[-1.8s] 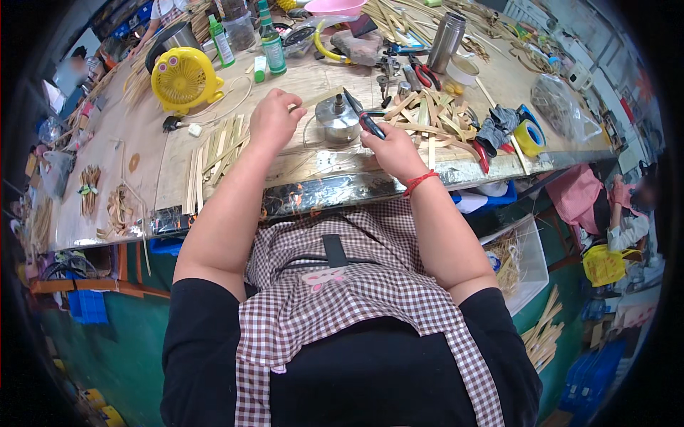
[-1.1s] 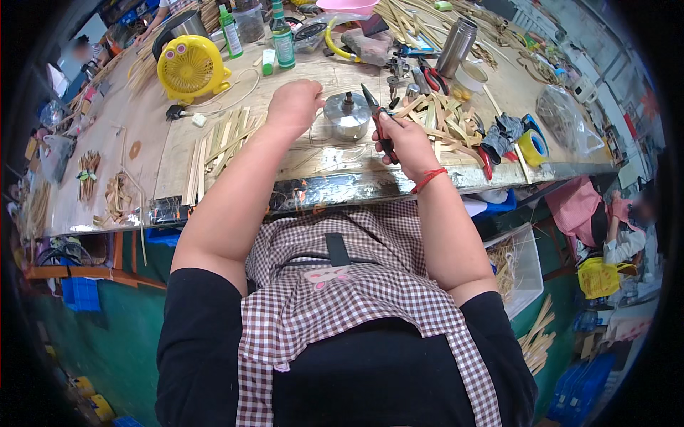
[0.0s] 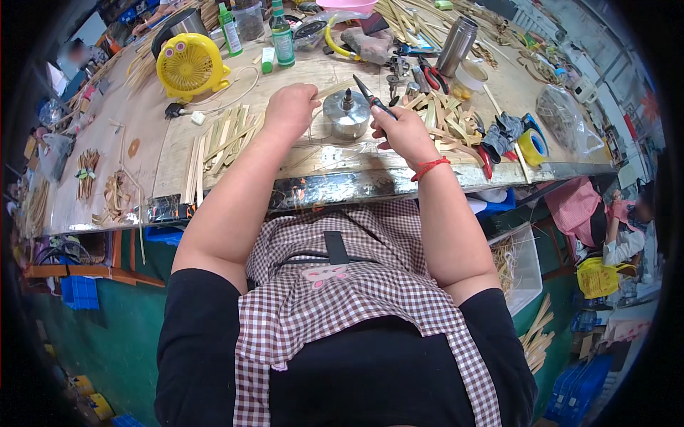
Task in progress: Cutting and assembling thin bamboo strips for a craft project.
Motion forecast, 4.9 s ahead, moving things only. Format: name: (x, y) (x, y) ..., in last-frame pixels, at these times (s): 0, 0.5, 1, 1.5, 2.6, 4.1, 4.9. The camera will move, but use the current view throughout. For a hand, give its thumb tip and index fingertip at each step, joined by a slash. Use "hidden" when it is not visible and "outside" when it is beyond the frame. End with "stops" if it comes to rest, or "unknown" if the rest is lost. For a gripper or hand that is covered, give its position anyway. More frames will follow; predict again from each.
red and black needle-nose pliers: (373, 100) (373, 107) (369, 99) (372, 110) (379, 108) (371, 116) (415, 141)
short flat bamboo strip: (330, 91) (328, 92) (326, 86) (329, 89) (337, 86) (343, 85) (336, 152)
left hand: (316, 104)/(312, 97) (316, 106)/(309, 101) (312, 99)/(307, 94) (317, 103)/(312, 97) (321, 96)/(316, 91) (334, 96)/(330, 92) (318, 161)/(317, 159)
right hand: (373, 109)/(375, 127) (376, 104)/(373, 123) (372, 105)/(371, 120) (385, 105)/(374, 121) (384, 109)/(387, 130) (390, 118)/(381, 132) (415, 151)/(407, 162)

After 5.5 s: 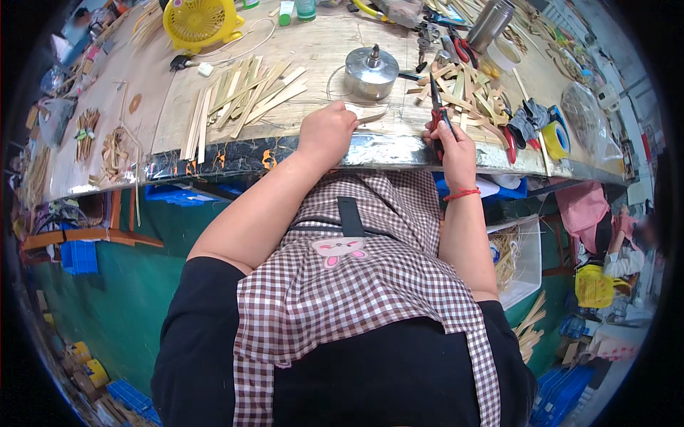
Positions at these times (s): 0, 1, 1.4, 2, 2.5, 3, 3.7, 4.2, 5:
red and black needle-nose pliers: (439, 113) (440, 114) (436, 111) (458, 115) (466, 122) (461, 116) (457, 114) stops
short flat bamboo strip: (367, 118) (368, 119) (364, 119) (396, 103) hidden hidden hidden hidden hidden
short flat bamboo strip: hidden hidden hidden hidden hidden (272, 79) (336, 64) (359, 36) (345, 48)
left hand: (356, 124)/(351, 124) (357, 124)/(352, 124) (346, 123)/(344, 116) (372, 113)/(368, 112) (371, 122)/(371, 117) (266, 109)/(263, 106) (315, 76)/(321, 76) (352, 50)/(346, 43) (328, 61)/(322, 52)
right hand: (440, 122)/(431, 133) (440, 123)/(433, 130) (433, 124)/(427, 126) (452, 123)/(441, 120) (460, 129)/(453, 120) (456, 126)/(446, 126) (451, 126)/(443, 123) stops

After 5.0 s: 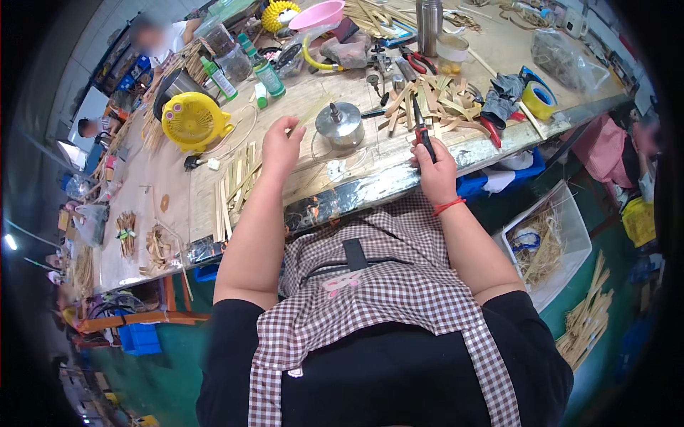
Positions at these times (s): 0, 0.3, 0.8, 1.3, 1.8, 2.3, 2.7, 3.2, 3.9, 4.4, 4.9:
red and black needle-nose pliers: (421, 131) (406, 134) (413, 135) (418, 129) (420, 132) (419, 132) (420, 130) (420, 130) (419, 130) (420, 131) (396, 127)
short flat bamboo strip: (311, 113) (310, 117) (307, 123) (319, 106) (320, 106) (313, 112) (331, 102) (313, 116) (332, 99) (313, 115) (323, 104)
left hand: (301, 130)/(295, 124) (291, 124)/(290, 112) (295, 138)/(291, 129) (310, 120)/(303, 114) (311, 123)/(304, 119) (306, 127)/(299, 122) (318, 119)/(311, 113) (301, 135)/(295, 129) (318, 118)/(312, 114) (303, 132)/(296, 128) (310, 120)/(304, 116)
right hand: (419, 146)/(416, 144) (402, 149)/(404, 139) (412, 150)/(411, 149) (416, 144)/(412, 144) (418, 144)/(413, 143) (417, 145)/(413, 144) (418, 145)/(413, 143) (418, 144)/(413, 143) (416, 146)/(412, 143) (416, 145)/(412, 144) (395, 142)/(394, 144)

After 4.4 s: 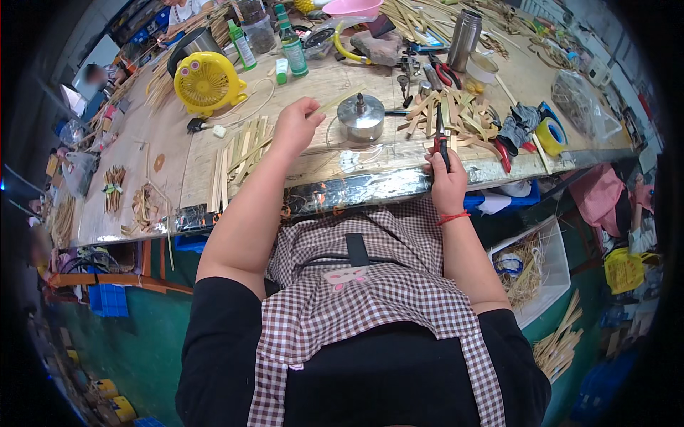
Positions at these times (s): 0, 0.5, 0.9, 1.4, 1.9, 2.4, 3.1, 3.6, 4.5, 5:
red and black needle-nose pliers: (441, 140) (418, 132) (397, 117) (387, 112) (390, 110) (395, 104) (381, 110) (386, 107) (381, 119) (380, 117)
short flat bamboo strip: (337, 101) (350, 93) (346, 92) (338, 97) (339, 94) (348, 94) (340, 99) (341, 100) (346, 95) (348, 91)
left hand: (323, 116)/(317, 111) (333, 106)/(327, 101) (333, 106)/(326, 99) (324, 108)/(318, 101) (323, 106)/(318, 97) (332, 107)/(324, 105) (331, 117)/(324, 116) (328, 115)/(320, 113) (338, 103)/(332, 101) (341, 102)/(335, 100)
right hand: (435, 153)/(430, 151) (415, 145)/(413, 147) (398, 130)/(394, 134) (386, 125)/(387, 130) (387, 120)/(392, 130) (391, 113)/(396, 126) (396, 107)/(395, 123) (387, 111)/(391, 125) (397, 117)/(390, 133) (396, 117)/(391, 133)

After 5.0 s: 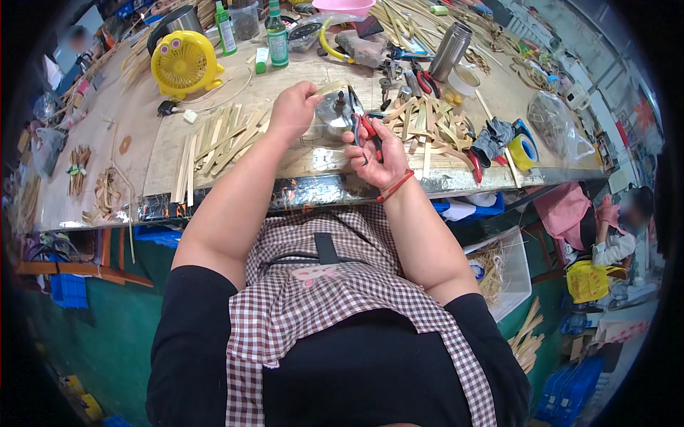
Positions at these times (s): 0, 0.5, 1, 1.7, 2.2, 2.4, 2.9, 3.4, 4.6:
red and black needle-nose pliers: (360, 117) (378, 148) (376, 183) (415, 145) (416, 146) (417, 146) (418, 149) (412, 146) (398, 157)
short flat bamboo strip: (330, 88) (335, 124) (329, 153) (340, 159) (342, 160) (344, 160) (344, 160) (340, 158) (337, 163)
left hand: (322, 98)/(315, 95) (314, 133)/(312, 122) (311, 160)/(309, 148) (324, 163)/(318, 165) (325, 168)/(324, 169) (325, 170)/(324, 171) (327, 169)/(328, 170) (327, 165)/(320, 167) (317, 167)/(314, 166)
right hand: (375, 119)/(370, 134) (379, 171)/(369, 157) (378, 212)/(371, 199) (407, 157)/(401, 159) (407, 160)/(403, 161) (409, 160)/(404, 160) (411, 161)/(406, 160) (402, 161)/(399, 160) (388, 173)/(394, 166)

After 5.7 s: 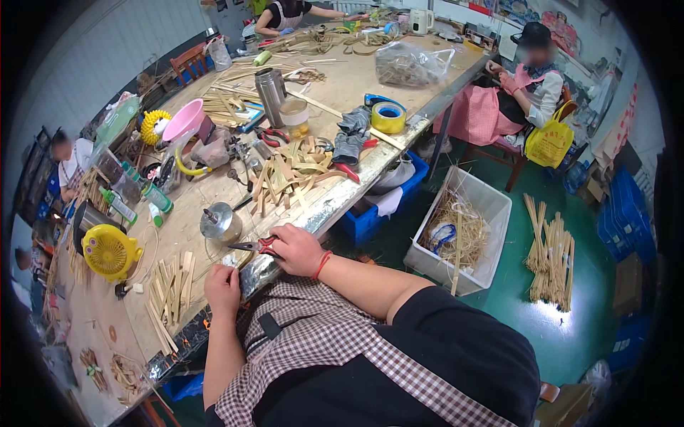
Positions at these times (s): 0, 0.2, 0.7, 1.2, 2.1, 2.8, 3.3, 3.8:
red and black needle-nose pliers: (262, 247) (260, 246) (261, 245) (261, 246) (261, 245) (269, 236) (275, 209) (262, 216)
short flat bamboo strip: (245, 259) (244, 260) (244, 260) (245, 260) (245, 258) (242, 254) (238, 245) (260, 173)
left hand: (233, 271)/(232, 272) (234, 271)/(233, 272) (234, 271)/(233, 273) (234, 271)/(232, 272) (234, 271)/(232, 271) (232, 269)/(230, 271) (230, 263)/(230, 265) (257, 182)/(255, 180)
right hand: (277, 257)/(277, 246) (277, 256)/(277, 246) (277, 257)/(277, 246) (277, 257)/(276, 246) (277, 257)/(277, 245) (279, 249)/(271, 237) (274, 226)/(275, 224) (266, 232)/(271, 225)

